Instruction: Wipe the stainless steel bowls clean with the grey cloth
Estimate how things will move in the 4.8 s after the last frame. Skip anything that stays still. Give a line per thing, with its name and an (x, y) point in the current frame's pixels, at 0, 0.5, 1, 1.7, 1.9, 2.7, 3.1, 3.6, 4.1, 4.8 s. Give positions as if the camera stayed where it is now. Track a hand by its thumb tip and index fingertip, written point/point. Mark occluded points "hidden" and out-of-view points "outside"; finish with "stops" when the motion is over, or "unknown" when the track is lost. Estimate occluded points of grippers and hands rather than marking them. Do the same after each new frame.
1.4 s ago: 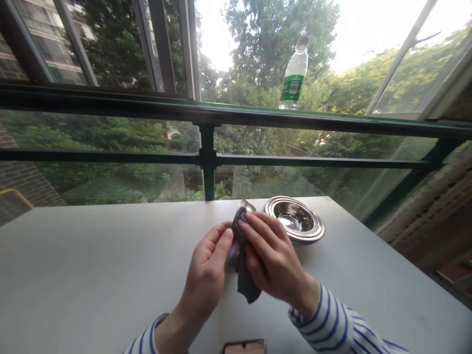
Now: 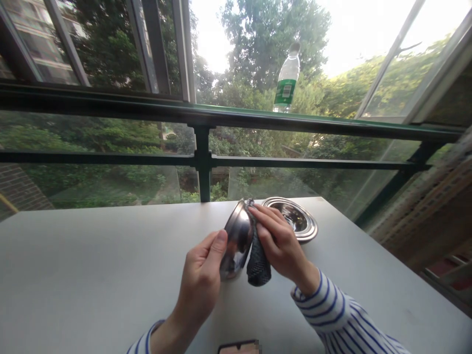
grey cloth: (257, 253) (249, 264) (249, 264) (254, 258) (233, 251) (251, 259) (246, 260) (252, 261) (250, 262) (262, 257)
left hand: (228, 233)/(231, 251) (231, 237)/(236, 251) (232, 237)/(236, 256) (231, 235)/(236, 253) (225, 235)/(231, 244) (223, 230)/(230, 238) (224, 230)/(231, 243) (225, 230)/(233, 247) (225, 232)/(230, 255) (232, 237)/(236, 264)
right hand: (260, 227)/(245, 210) (248, 247)/(233, 225) (251, 242)/(236, 223) (255, 234)/(240, 216) (240, 262)/(226, 239) (254, 234)/(242, 213) (247, 246)/(234, 223) (255, 239)/(241, 217) (253, 245)/(239, 223) (262, 228)/(246, 215)

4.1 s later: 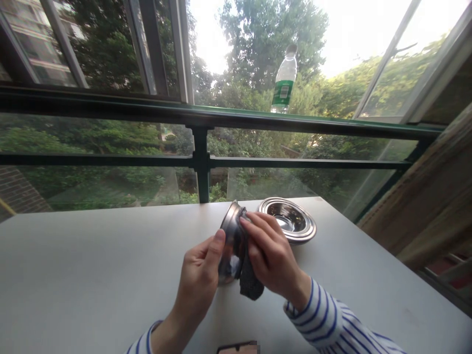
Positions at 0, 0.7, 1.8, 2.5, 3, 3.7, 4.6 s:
stainless steel bowl: (232, 242) (240, 247) (234, 244) (229, 238) (221, 237) (224, 239) (232, 238)
grey cloth: (249, 263) (260, 258) (235, 253) (227, 251) (227, 263) (222, 270) (237, 266)
left hand: (224, 233)/(229, 256) (230, 238)/(235, 265) (227, 235)/(231, 260) (219, 229)/(231, 233) (210, 222)/(221, 232) (212, 226)/(220, 234) (223, 235)/(233, 236)
right hand: (251, 246)/(237, 224) (260, 229)/(244, 216) (242, 276)/(224, 260) (238, 274)/(220, 248) (236, 277)/(225, 234) (223, 275)/(216, 242) (242, 257)/(229, 229)

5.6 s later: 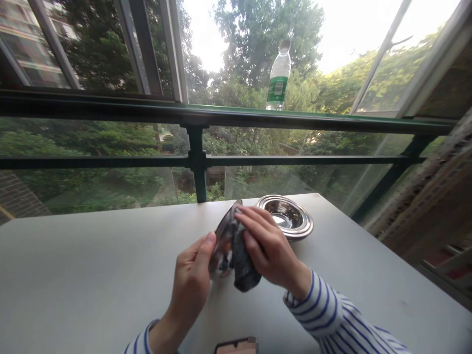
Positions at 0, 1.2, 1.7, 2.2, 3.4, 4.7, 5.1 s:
grey cloth: (243, 257) (225, 246) (238, 262) (250, 258) (249, 257) (259, 247) (258, 247)
left hand: (217, 235)/(220, 254) (208, 227)/(214, 236) (211, 230)/(216, 245) (224, 234)/(230, 250) (226, 236)/(233, 252) (216, 232)/(223, 251) (214, 231)/(220, 250)
right hand: (247, 237)/(234, 218) (228, 284)/(209, 272) (241, 249)/(227, 227) (252, 234)/(236, 216) (253, 235)/(237, 215) (260, 219)/(246, 208) (260, 221)/(246, 207)

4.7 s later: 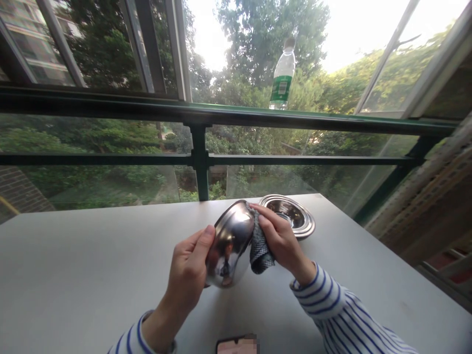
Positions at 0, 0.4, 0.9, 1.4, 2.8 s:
stainless steel bowl: (229, 244) (228, 243) (221, 239) (207, 230) (194, 273)
grey cloth: (260, 246) (259, 246) (260, 244) (255, 247) (217, 275)
left hand: (217, 230)/(223, 249) (215, 230)/(221, 248) (197, 216)/(203, 224) (175, 210)/(187, 201) (162, 253)/(175, 244)
right hand: (261, 218)/(247, 207) (261, 220)/(247, 206) (262, 215)/(250, 201) (258, 222)/(248, 199) (230, 294)/(207, 275)

